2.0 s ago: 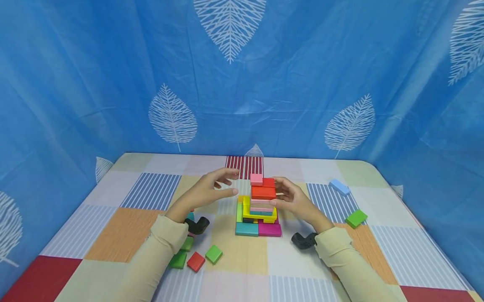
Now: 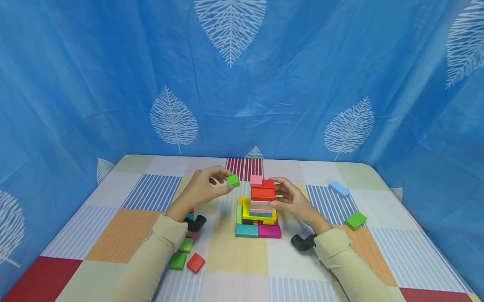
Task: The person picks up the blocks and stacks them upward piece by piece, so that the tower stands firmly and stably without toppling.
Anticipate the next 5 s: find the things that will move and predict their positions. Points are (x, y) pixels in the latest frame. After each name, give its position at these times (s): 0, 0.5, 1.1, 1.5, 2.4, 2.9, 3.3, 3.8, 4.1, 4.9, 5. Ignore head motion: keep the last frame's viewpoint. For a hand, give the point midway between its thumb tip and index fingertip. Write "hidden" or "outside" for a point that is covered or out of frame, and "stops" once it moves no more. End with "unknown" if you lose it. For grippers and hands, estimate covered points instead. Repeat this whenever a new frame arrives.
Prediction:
green square block: (233, 180) (268, 174) (269, 181) stops
red square block: (195, 263) (195, 263) (195, 263) (195, 263) (195, 263) (195, 263) (195, 263) (208, 248) (227, 219) (256, 191) (257, 190)
left hand: (234, 184) (268, 177) (271, 182) (257, 179) (252, 179) (215, 228) (195, 267) (207, 251) (227, 221) (254, 192) (255, 192)

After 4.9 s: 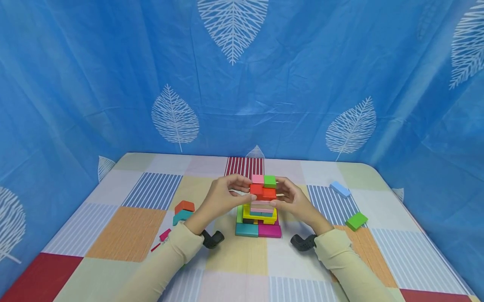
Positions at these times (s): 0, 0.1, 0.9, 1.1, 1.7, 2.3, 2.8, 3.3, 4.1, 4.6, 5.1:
pink square block: (191, 230) (191, 230) (191, 230) (191, 230) (191, 230) (195, 227) (210, 212) (248, 186) (272, 191) stops
left hand: (255, 191) (255, 191) (249, 194) (236, 203) (192, 228) (195, 232) (210, 215) (249, 188) (274, 194) (270, 187) (258, 185)

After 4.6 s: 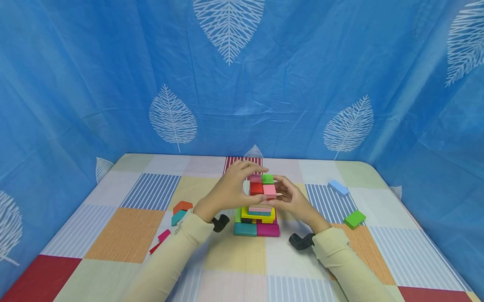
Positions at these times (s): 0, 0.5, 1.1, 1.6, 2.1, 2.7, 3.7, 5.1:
lime square block: (186, 246) (186, 246) (186, 246) (186, 246) (186, 246) (189, 239) (231, 184) (256, 174)
left hand: (268, 186) (256, 184) (246, 188) (204, 232) (188, 248) (195, 245) (232, 185) (259, 176)

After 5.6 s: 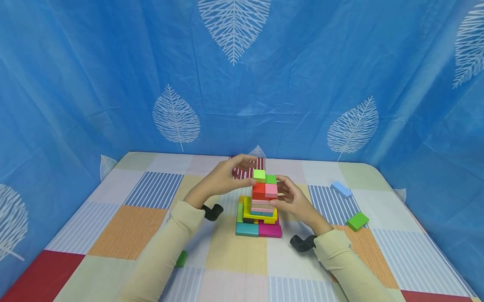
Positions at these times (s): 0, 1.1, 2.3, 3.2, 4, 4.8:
green square block: (181, 259) (181, 259) (222, 208) (272, 171) (273, 176) (272, 176)
left hand: (256, 172) (183, 253) (223, 211) (272, 174) (274, 179) (266, 177)

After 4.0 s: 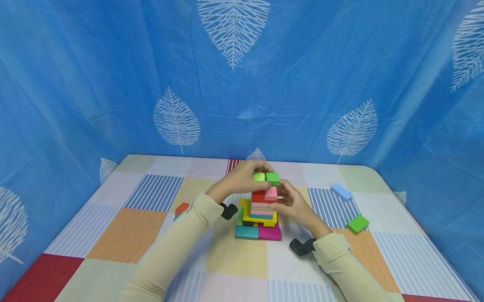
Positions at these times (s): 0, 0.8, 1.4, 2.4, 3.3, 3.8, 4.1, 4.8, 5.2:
magenta square block: (168, 241) (168, 241) (168, 241) (168, 241) (173, 240) (198, 208) (226, 197) (256, 188) (258, 187)
left hand: (273, 181) (266, 180) (265, 180) (211, 188) (170, 242) (198, 212) (226, 199) (254, 190) (255, 189)
right hand: (271, 193) (272, 190) (277, 179) (274, 190) stops

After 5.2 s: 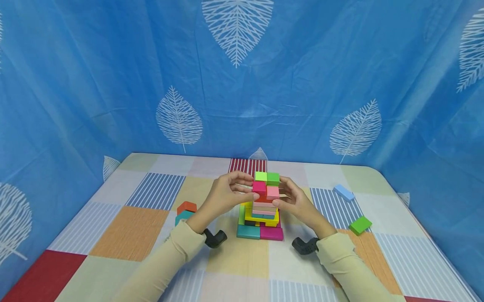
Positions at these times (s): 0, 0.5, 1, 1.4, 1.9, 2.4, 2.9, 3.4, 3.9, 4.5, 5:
dark red square block: (164, 254) (164, 254) (164, 254) (164, 254) (164, 254) (164, 255) (197, 224) (246, 185) (276, 187) stops
left hand: (256, 188) (256, 189) (257, 190) (237, 208) (178, 240) (160, 260) (198, 229) (246, 188) (275, 191) (273, 186) (259, 181)

